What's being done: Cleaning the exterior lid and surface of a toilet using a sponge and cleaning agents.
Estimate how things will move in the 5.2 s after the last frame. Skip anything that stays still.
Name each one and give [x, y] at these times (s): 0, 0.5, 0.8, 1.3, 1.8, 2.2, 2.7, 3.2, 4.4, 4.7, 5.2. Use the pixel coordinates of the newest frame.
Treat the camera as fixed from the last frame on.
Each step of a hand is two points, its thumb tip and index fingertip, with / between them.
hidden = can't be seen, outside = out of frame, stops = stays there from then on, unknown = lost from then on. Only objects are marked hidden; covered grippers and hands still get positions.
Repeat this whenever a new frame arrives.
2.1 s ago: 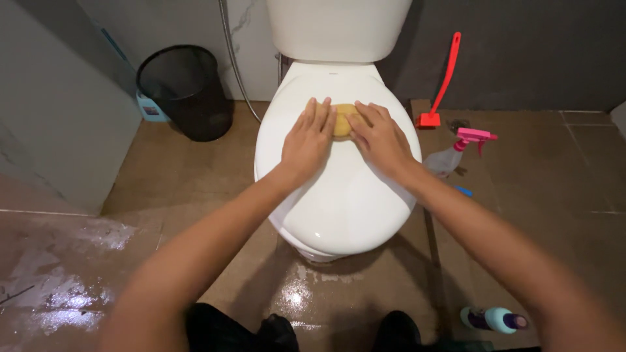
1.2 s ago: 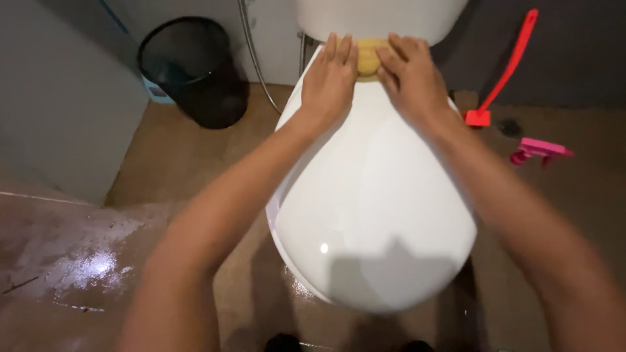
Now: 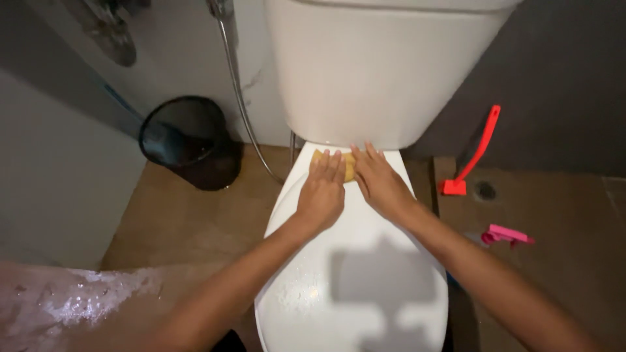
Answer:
yellow sponge: [346, 166] [349, 167] [348, 170] [350, 169] [356, 208] [356, 178] [368, 207] [377, 193] [394, 188] [400, 212] [411, 229]
left hand: [337, 183]/[340, 155] [336, 184]/[343, 158] [332, 188]/[344, 165] [337, 186]/[347, 161] [335, 230]/[350, 203] [339, 195]/[354, 167] [349, 223]/[360, 198] [375, 205]/[375, 185] [393, 200]/[395, 176] [397, 226]/[401, 203] [406, 247]/[411, 221]
right hand: [356, 174]/[353, 163] [358, 176]/[354, 158] [361, 179]/[356, 163] [363, 177]/[356, 161] [370, 222]/[364, 209] [370, 186]/[364, 168] [381, 219]/[377, 205] [391, 204]/[386, 183] [401, 198]/[403, 177] [410, 224]/[411, 205] [419, 244]/[419, 222]

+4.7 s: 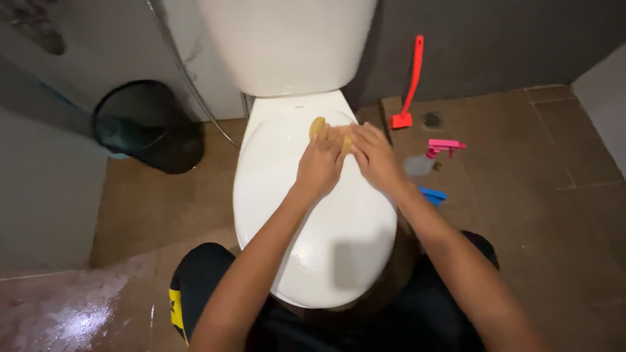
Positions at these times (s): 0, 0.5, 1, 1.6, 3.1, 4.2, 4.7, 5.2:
yellow sponge: [343, 139] [354, 150] [350, 128] [387, 175] [275, 171] [247, 147] [251, 196] [256, 171]
left hand: [343, 151]/[342, 131] [353, 166]/[353, 143] [347, 138]/[351, 119] [382, 187]/[390, 170] [277, 188]/[268, 163] [242, 161]/[240, 147] [253, 219]/[244, 198] [257, 188]/[247, 165]
right hand: [354, 147]/[351, 131] [363, 161]/[359, 142] [361, 139]/[356, 121] [397, 192]/[394, 172] [297, 181]/[273, 164] [259, 149]/[244, 139] [270, 198]/[254, 191] [277, 174]/[257, 162]

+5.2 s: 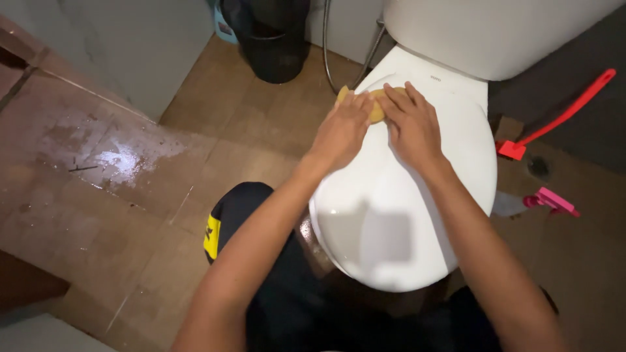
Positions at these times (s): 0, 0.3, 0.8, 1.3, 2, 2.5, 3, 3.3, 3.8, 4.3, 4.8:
yellow sponge: [375, 106] [373, 120] [367, 170] [377, 124] [370, 138] [373, 126] [396, 150] [409, 99] [422, 146] [464, 90] [474, 77]
left hand: [366, 122]/[369, 96] [372, 146]/[371, 114] [373, 197]/[363, 162] [383, 146]/[374, 113] [373, 161]/[370, 127] [371, 153]/[370, 121] [391, 176]/[394, 141] [408, 120]/[412, 82] [414, 168]/[420, 136] [446, 104]/[464, 77] [455, 94]/[475, 68]
right hand: [390, 119]/[380, 97] [390, 135]/[378, 114] [384, 182]/[371, 160] [393, 135]/[382, 114] [384, 151]/[376, 129] [385, 138]/[378, 119] [405, 165]/[403, 139] [418, 112]/[417, 83] [429, 164]/[430, 139] [469, 107]/[475, 77] [487, 95]/[484, 65]

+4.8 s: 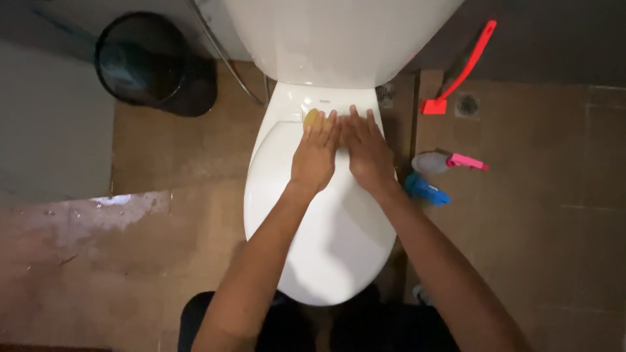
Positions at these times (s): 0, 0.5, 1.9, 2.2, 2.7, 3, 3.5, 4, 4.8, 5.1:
yellow sponge: [337, 128] [352, 163] [352, 155] [353, 158] [349, 158] [350, 156] [355, 153] [350, 160] [341, 187] [322, 231]
left hand: [327, 146]/[337, 117] [349, 185]/[349, 155] [348, 165]/[345, 134] [350, 167]/[347, 137] [347, 165]/[344, 135] [346, 164]/[345, 133] [349, 162]/[348, 131] [347, 167]/[344, 135] [336, 195]/[336, 162] [315, 240]/[319, 208]
right hand: [354, 143]/[339, 120] [362, 184]/[354, 156] [350, 163]/[364, 134] [354, 162]/[369, 138] [350, 162]/[367, 138] [352, 160]/[367, 135] [356, 157]/[371, 133] [353, 165]/[368, 139] [342, 195]/[364, 171] [322, 241]/[341, 217]

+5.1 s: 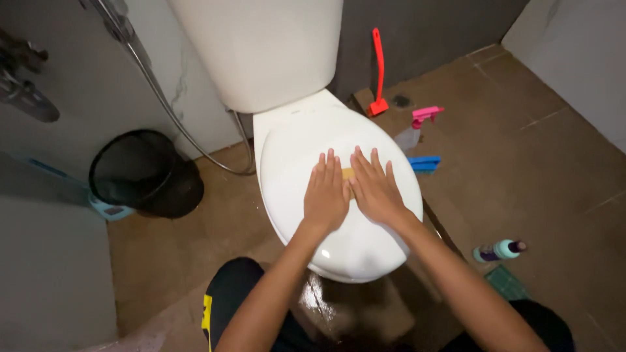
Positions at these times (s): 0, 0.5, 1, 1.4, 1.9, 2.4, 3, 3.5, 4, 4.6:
yellow sponge: [347, 175] [349, 184] [344, 175] [330, 175] [297, 145] [300, 206] [290, 171] [340, 232] [343, 166] [371, 190]
left hand: [346, 183]/[335, 158] [348, 190]/[338, 165] [340, 187]/[334, 158] [321, 188]/[320, 162] [290, 159]/[287, 136] [304, 224]/[289, 194] [291, 182]/[278, 158] [342, 252]/[330, 227] [336, 176]/[332, 155] [363, 204]/[362, 180]
right hand: [352, 181]/[355, 157] [354, 189]/[356, 163] [353, 186]/[351, 161] [341, 189]/[334, 166] [307, 158]/[300, 138] [316, 218]/[303, 195] [304, 181]/[296, 161] [360, 243]/[343, 222] [356, 179]/[344, 159] [383, 206]/[374, 181]

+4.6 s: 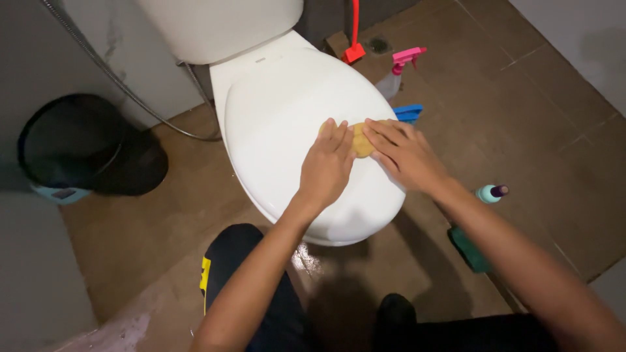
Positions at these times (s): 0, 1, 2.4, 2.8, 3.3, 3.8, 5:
yellow sponge: [360, 140] [359, 124] [385, 115] [386, 138] [377, 204] [387, 160] [303, 164]
left hand: [352, 156]/[349, 129] [350, 136]/[358, 110] [373, 120]/[383, 100] [373, 145]/[384, 126] [363, 216]/[376, 190] [374, 170]/[383, 146] [292, 177]/[294, 152]
right hand: [374, 156]/[363, 128] [370, 138]/[362, 111] [393, 130]/[388, 105] [396, 157]/[392, 134] [387, 218]/[381, 196] [394, 177]/[391, 153] [316, 181]/[305, 158]

